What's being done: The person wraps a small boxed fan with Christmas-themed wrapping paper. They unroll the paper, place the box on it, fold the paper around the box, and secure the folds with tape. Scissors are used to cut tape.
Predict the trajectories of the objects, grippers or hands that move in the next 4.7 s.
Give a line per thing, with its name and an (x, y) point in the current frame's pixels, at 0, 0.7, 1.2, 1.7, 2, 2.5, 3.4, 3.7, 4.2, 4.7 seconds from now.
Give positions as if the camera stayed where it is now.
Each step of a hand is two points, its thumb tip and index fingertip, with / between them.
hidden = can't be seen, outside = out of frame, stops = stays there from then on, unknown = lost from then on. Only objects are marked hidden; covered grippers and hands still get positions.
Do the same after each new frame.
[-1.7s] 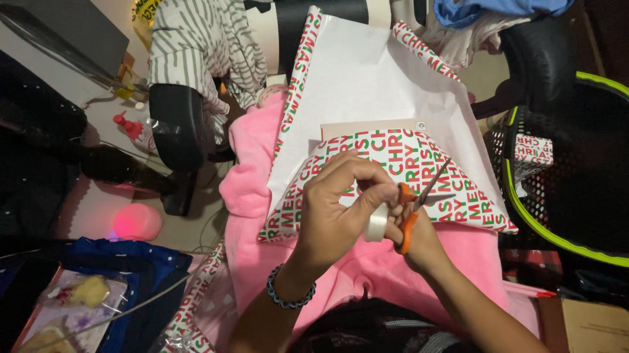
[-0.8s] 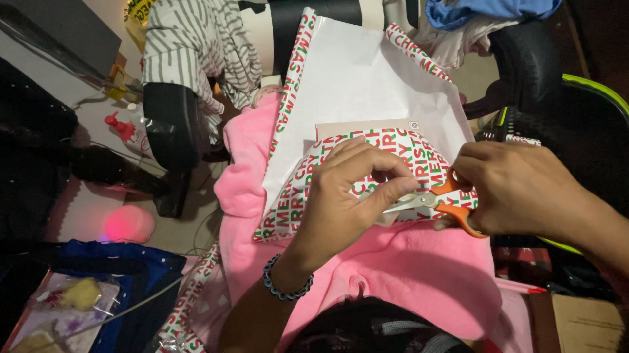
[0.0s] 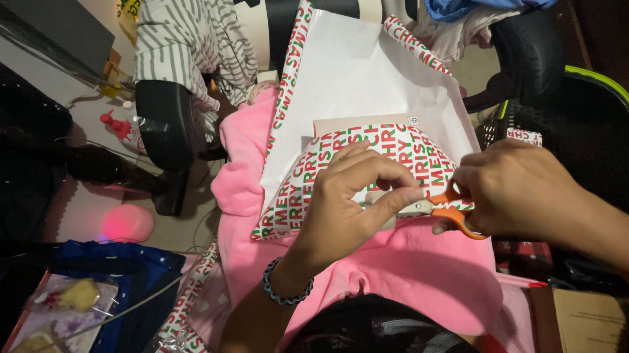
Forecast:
orange-handled scissors: (430, 206) (380, 267) stops
roll of clear tape: (381, 210) (363, 264) stops
strip of clear tape: (378, 186) (383, 186) (397, 201) (395, 176) (396, 146) (389, 124) (391, 132) (389, 135) stops
left hand: (418, 195)/(405, 189) (363, 179)/(386, 175) (369, 189)/(386, 186) (386, 175)/(376, 158) (377, 146)/(373, 143) (371, 133)/(365, 122) (371, 133)/(364, 137) (370, 134)/(364, 140) (369, 135)/(361, 138) (362, 146)/(352, 132)
right hand: (449, 228)/(466, 196) (386, 266)/(383, 254) (414, 212)/(417, 196) (411, 185)/(410, 175) (412, 149)/(415, 143) (412, 134)/(418, 122) (416, 142)/(415, 137) (410, 146)/(411, 144) (409, 143)/(409, 132) (418, 135)/(416, 123)

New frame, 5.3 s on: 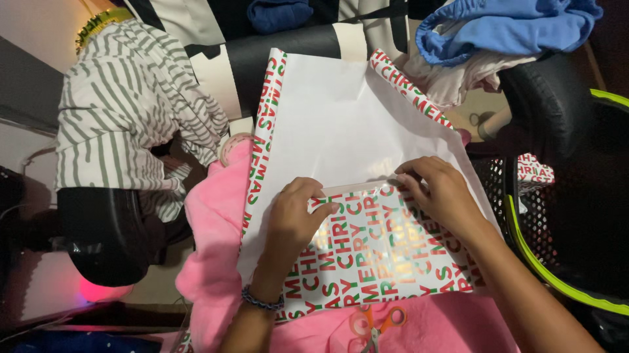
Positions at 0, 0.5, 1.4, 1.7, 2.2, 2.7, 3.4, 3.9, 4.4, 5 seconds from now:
Merry Christmas wrapping paper: (362, 192) (359, 190) (357, 192) (359, 192) (356, 188) (355, 193) (355, 182) (357, 189) (357, 188) (348, 194)
left hand: (335, 206)/(319, 196) (330, 205)/(318, 194) (328, 201)/(313, 191) (326, 198)/(313, 190) (353, 208)/(364, 184) (325, 214)/(313, 185) (330, 152)/(333, 150) (339, 162)/(332, 149) (335, 166)/(329, 152) (255, 168)/(254, 122)
right hand: (399, 178)/(402, 172) (396, 194)/(414, 182) (400, 187)/(391, 175) (342, 233)/(343, 198) (383, 208)/(382, 183) (387, 205)/(381, 183) (343, 172)/(350, 181) (345, 189)/(351, 195) (345, 188)/(353, 196) (413, 152)/(419, 124)

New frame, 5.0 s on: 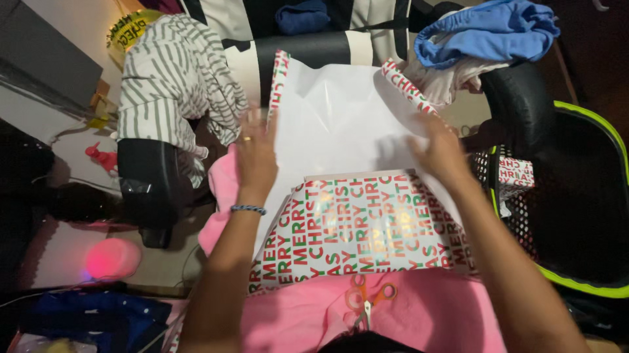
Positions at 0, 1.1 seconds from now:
left hand: (269, 152)/(273, 108) (229, 146)/(229, 136)
right hand: (409, 140)/(414, 116) (461, 104)/(462, 99)

